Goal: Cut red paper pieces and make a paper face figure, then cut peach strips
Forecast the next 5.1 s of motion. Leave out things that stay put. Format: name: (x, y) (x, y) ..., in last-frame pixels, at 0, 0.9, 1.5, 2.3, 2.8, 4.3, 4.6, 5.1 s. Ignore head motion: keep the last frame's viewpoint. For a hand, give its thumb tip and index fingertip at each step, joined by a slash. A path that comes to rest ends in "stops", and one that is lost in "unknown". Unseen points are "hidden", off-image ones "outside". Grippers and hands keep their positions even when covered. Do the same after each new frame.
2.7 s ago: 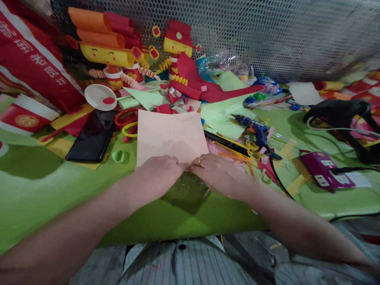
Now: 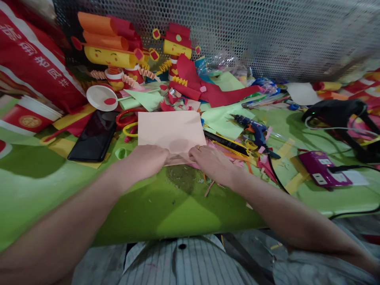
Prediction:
left hand: (162, 162)/(161, 166) (173, 165)/(185, 163) (162, 161)/(173, 156) (166, 167)/(172, 164) (166, 156)/(165, 160) (173, 167)/(180, 157) (179, 173)/(180, 158) (156, 173)/(146, 156)
right hand: (194, 159)/(192, 158) (198, 158)/(194, 161) (196, 165)/(186, 166) (193, 162)/(185, 162) (193, 157)/(186, 154) (180, 177)/(180, 155) (179, 180)/(179, 155) (184, 178)/(194, 150)

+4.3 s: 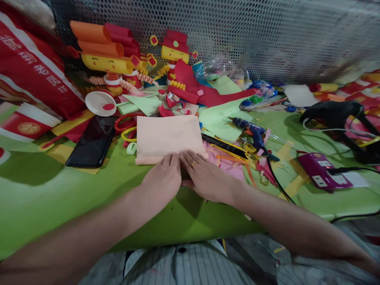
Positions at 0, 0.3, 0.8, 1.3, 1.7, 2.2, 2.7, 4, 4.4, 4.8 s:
peach paper sheet: (170, 139) (170, 139) (170, 139) (173, 138) (173, 139) (173, 138) (166, 135) (165, 148) (167, 145) (167, 145)
left hand: (172, 172)/(179, 161) (178, 177)/(179, 162) (155, 177)/(145, 161) (175, 183)/(175, 168) (153, 176)/(152, 162) (157, 166)/(155, 167) (168, 158)/(174, 154) (177, 169)/(180, 162) (177, 165)/(172, 167) (169, 160)/(168, 164)
right hand: (179, 182)/(179, 159) (178, 185)/(178, 159) (183, 183)/(193, 154) (176, 205)/(172, 162) (184, 185)/(182, 164) (206, 160)/(197, 160) (204, 149)/(197, 147) (195, 151)/(193, 149) (198, 160)/(188, 160) (197, 158)/(191, 159)

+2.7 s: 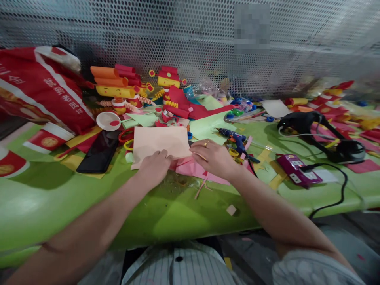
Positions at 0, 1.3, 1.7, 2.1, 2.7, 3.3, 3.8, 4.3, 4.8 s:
peach paper sheet: (161, 144) (161, 155) (163, 152) (163, 152) (163, 153) (163, 154) (164, 154) (164, 154) (168, 151)
left hand: (163, 163)/(169, 160) (171, 172)/(175, 167) (171, 169)/(168, 172) (165, 165)/(164, 169) (163, 166)/(161, 170) (168, 175)/(172, 175) (172, 184)/(173, 173) (172, 183)/(169, 177) (179, 179)/(176, 167)
right hand: (192, 154)/(187, 153) (186, 156)/(185, 155) (190, 165)/(182, 166) (189, 163)/(184, 164) (190, 164)/(185, 166) (178, 184)/(171, 174) (184, 181)/(172, 171) (185, 178)/(175, 171) (185, 173)/(179, 167)

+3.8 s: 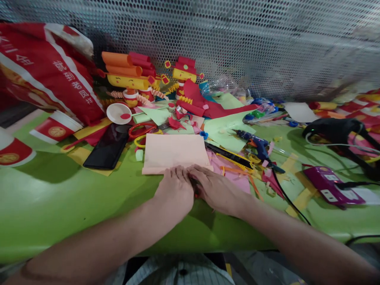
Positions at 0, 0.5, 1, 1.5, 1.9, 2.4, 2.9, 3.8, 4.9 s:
left hand: (184, 187)/(185, 174) (185, 186)/(180, 179) (193, 183)/(189, 168) (189, 184)/(188, 168) (180, 180)/(176, 180) (163, 182)/(165, 189) unknown
right hand: (198, 186)/(185, 173) (199, 182)/(188, 173) (200, 176)/(192, 168) (199, 182)/(187, 166) (209, 174)/(201, 167) (215, 167)/(212, 169) (213, 167)/(208, 164) (209, 164)/(201, 162) (212, 175)/(206, 170)

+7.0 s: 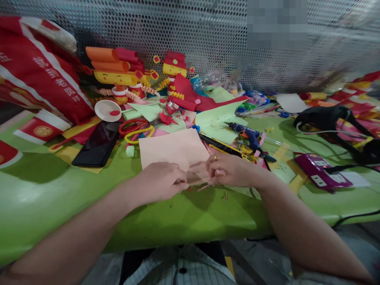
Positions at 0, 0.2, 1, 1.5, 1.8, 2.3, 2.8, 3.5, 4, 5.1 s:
peach paper sheet: (175, 155) (176, 158) (176, 157) (175, 156) (175, 155) (162, 150) stops
left hand: (185, 186)/(182, 190) (182, 191)/(184, 193) (181, 184)/(179, 189) (180, 177)/(180, 182) (186, 182)/(190, 181) (180, 175)/(183, 171) (183, 174)/(186, 171) (174, 171)/(178, 171) (185, 176)/(182, 172) (187, 176)/(181, 172)
right hand: (208, 183)/(213, 182) (209, 184)/(209, 181) (210, 179)/(208, 177) (207, 171)/(205, 172) (205, 171)/(203, 174) (217, 148)/(217, 142) (209, 151)/(204, 151) (208, 164)/(206, 165) (212, 166)/(201, 163) (210, 164)/(203, 164)

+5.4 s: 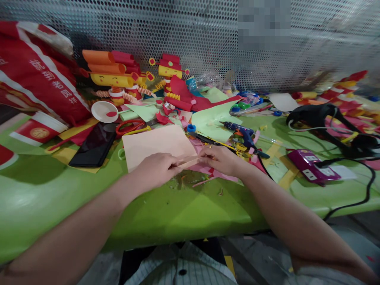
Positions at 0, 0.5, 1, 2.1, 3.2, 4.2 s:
peach paper sheet: (160, 150) (160, 150) (160, 150) (160, 150) (155, 147) (145, 144)
left hand: (182, 168)/(178, 173) (175, 165)/(174, 167) (176, 168)/(175, 171) (179, 171)/(176, 171) (167, 163)/(180, 161) (164, 160)/(180, 159)
right hand: (200, 159)/(201, 164) (199, 157)/(194, 157) (199, 161)/(195, 160) (197, 160)/(195, 162) (216, 140)/(210, 141) (213, 144)/(207, 133)

